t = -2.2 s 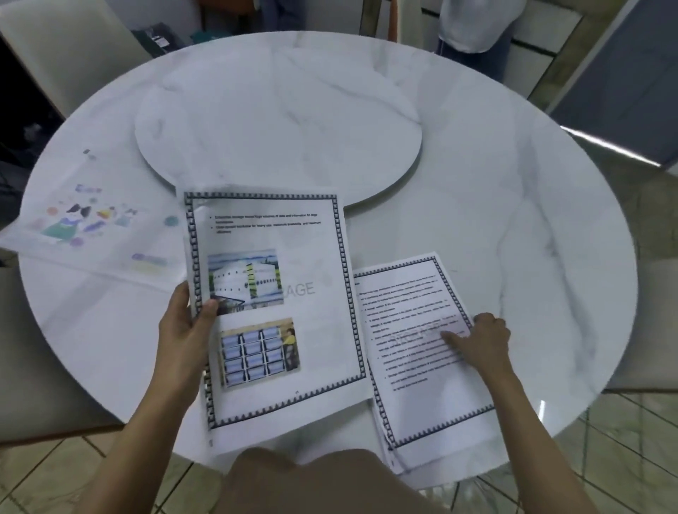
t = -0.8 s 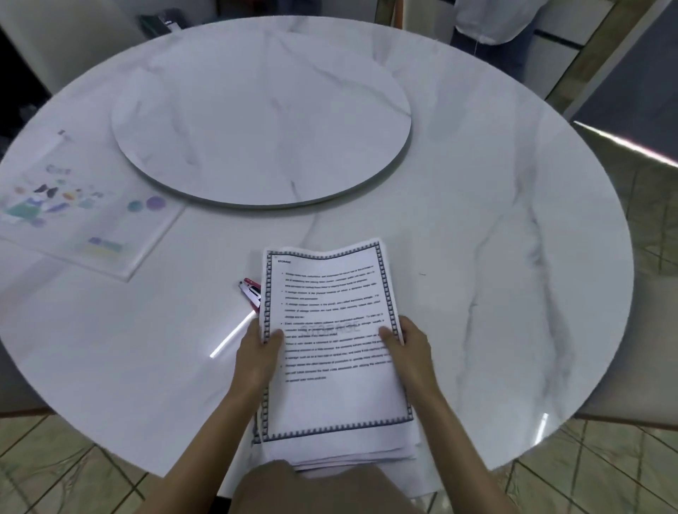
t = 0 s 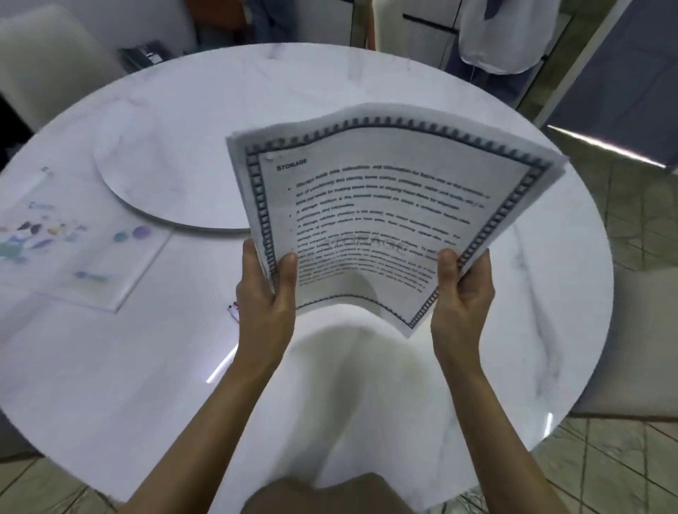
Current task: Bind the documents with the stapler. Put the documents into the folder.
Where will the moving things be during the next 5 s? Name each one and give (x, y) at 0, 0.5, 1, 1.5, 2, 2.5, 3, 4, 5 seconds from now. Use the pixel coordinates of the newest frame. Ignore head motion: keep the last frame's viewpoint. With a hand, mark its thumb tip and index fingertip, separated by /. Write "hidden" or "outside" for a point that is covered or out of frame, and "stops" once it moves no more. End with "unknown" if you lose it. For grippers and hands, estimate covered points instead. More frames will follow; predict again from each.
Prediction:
stack of printed documents: (373, 217) (373, 276) (395, 334) stops
clear zip folder with cartoon print: (69, 242) (69, 242) (69, 242) (69, 242) (69, 242) (69, 242) (76, 248) (134, 338) (140, 353)
left hand: (296, 251)/(286, 226) (319, 312)/(319, 296) (320, 362)/(324, 343) (272, 367)/(282, 344) (239, 360)/(252, 338) (91, 298)/(97, 273) (65, 298)/(61, 271) (117, 392)/(95, 351) (74, 413)/(84, 356)
right hand: (442, 252)/(448, 235) (439, 296)/(434, 307) (451, 329)/(458, 315) (426, 330)/(453, 312) (418, 336)/(463, 321) (323, 286)/(343, 264) (122, 296)/(125, 273) (161, 432)/(154, 426) (198, 333)/(208, 313)

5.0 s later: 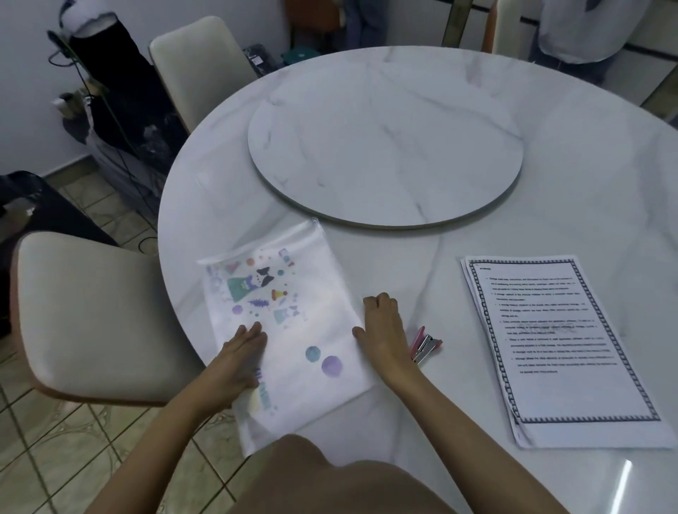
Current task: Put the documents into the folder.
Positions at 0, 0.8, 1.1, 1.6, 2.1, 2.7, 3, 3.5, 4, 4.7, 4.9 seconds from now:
stack of printed documents: (556, 344) (556, 344) (556, 344) (556, 344) (556, 344) (556, 344) (560, 345) (574, 331) (523, 323) (503, 341) (493, 344)
clear zip folder with cartoon print: (286, 331) (283, 332) (277, 330) (275, 329) (292, 338) (313, 347) (320, 349) (321, 345) (315, 338) (312, 333) (320, 332)
small red stapler: (425, 347) (425, 347) (419, 355) (404, 302) (398, 266) stops
left hand: (260, 375)/(263, 327) (338, 305)/(326, 287) (321, 307)/(317, 291) (325, 307)/(320, 288) (349, 316)/(340, 298) (388, 330)/(376, 310) (396, 330)/(383, 311) (386, 327)/(376, 305) (387, 318)/(373, 298) (398, 318)/(377, 298) (406, 325)/(385, 304)
right hand: (359, 320)/(366, 302) (343, 337)/(337, 327) (404, 345)/(400, 338) (413, 302)/(410, 306) (513, 287)/(510, 286) (586, 366)/(637, 373) (591, 365)/(614, 374) (638, 341)/(620, 339) (557, 346)/(547, 333) (532, 345)/(522, 339) (524, 345)/(508, 337)

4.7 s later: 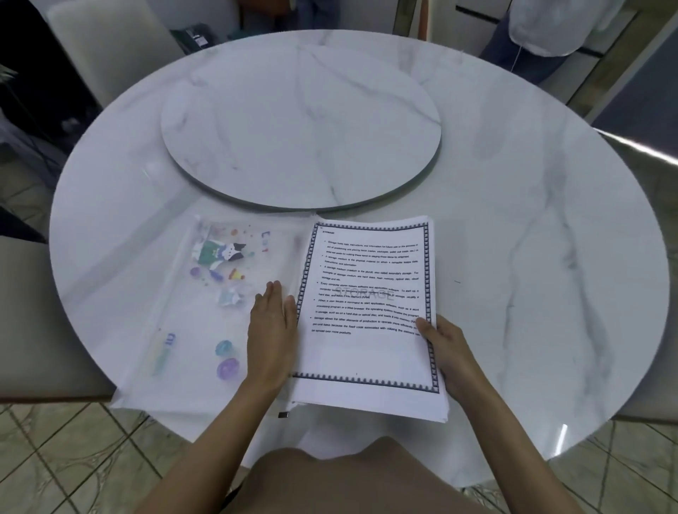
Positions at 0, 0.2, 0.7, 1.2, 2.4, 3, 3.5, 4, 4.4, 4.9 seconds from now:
stack of printed documents: (368, 313) (362, 316) (301, 307) (285, 317) (111, 312) stops
clear zip folder with cartoon print: (217, 318) (227, 317) (263, 315) (279, 323) (185, 320) (169, 314) (179, 329) (179, 337) (170, 330) (207, 330)
small red stapler: (305, 245) (305, 245) (305, 245) (305, 245) (305, 245) (305, 245) (305, 245) (305, 245) (305, 245) (307, 226)
left hand: (289, 297)/(274, 279) (298, 304)/(284, 285) (326, 301)/(307, 277) (198, 285)/(197, 271) (256, 415)/(269, 385) (238, 387)/(245, 383) (227, 391)/(231, 378) (214, 419)/(213, 407) (214, 414)/(243, 449) (217, 367)/(224, 336)
right hand: (416, 317)/(405, 312) (410, 318)/(399, 312) (353, 305)/(344, 299) (349, 316)/(340, 302) (282, 335)/(264, 331) (260, 366)/(257, 375) (284, 281)/(281, 289) (291, 241)/(289, 243) (318, 238)/(315, 239) (302, 235)/(320, 228)

